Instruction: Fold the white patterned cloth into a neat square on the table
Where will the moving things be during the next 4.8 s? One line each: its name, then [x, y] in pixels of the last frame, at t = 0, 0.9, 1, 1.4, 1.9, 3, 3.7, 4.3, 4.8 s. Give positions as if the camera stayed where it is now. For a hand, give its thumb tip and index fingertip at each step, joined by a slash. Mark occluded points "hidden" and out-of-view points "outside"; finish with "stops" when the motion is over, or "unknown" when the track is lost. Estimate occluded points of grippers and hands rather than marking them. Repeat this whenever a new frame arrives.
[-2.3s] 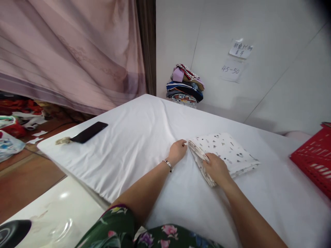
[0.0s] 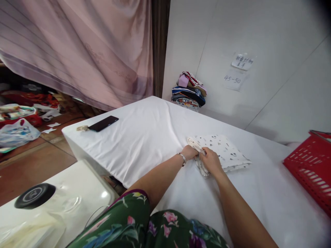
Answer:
right hand: [202, 153]/[200, 151] [200, 155]/[198, 152] [199, 155]/[198, 153] [196, 157]/[197, 154] [198, 158]/[197, 156] [198, 159]/[196, 156] [197, 160]/[194, 154] stops

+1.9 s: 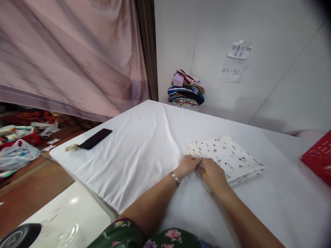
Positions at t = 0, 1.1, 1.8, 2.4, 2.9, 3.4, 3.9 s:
left hand: [201, 158]/[196, 166] [190, 145]/[196, 141] [189, 147]/[195, 142] [187, 147]/[194, 144] [189, 148]/[196, 145] [187, 145]/[195, 144] [188, 148]/[192, 142]

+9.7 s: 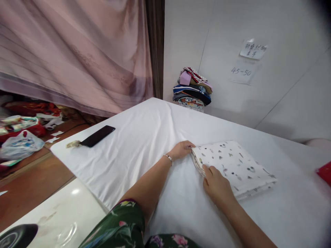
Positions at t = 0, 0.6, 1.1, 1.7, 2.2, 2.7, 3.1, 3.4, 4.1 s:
left hand: [191, 151]/[196, 148] [191, 149]/[197, 150] [191, 147]/[195, 149] [189, 151]/[195, 149] [190, 149]/[194, 148] [190, 149]/[195, 148] [190, 150]/[195, 148] [191, 150]/[194, 148] [187, 155]/[198, 155]

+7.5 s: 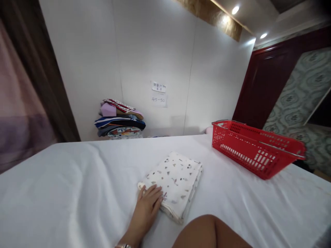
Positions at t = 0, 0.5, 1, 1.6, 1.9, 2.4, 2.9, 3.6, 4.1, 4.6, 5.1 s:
white patterned cloth: [174, 183] [171, 184] [173, 183] [160, 189] stops
left hand: [161, 199]/[165, 193] [159, 196]/[162, 196] [147, 182]/[140, 179] [132, 179]/[126, 170] [168, 199]/[167, 191] [165, 209]/[167, 201] [141, 227]/[144, 215] [146, 220]/[149, 214] [145, 224]/[147, 217] [144, 225]/[146, 221] [159, 217]/[159, 215]

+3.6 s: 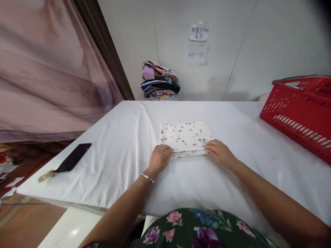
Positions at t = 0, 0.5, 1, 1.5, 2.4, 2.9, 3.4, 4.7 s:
left hand: [173, 152]/[175, 151] [172, 154]/[173, 152] [171, 155]/[173, 153] [181, 154]/[182, 154] [155, 153]/[157, 154] [158, 155]/[158, 154] [164, 155]/[160, 159] [161, 158]/[159, 159]
right hand: [207, 149]/[203, 150] [208, 152]/[202, 150] [209, 151]/[204, 151] [198, 152]/[194, 152] [199, 155]/[195, 154] [211, 148]/[208, 145] [215, 144]/[216, 141] [209, 146]/[208, 140]

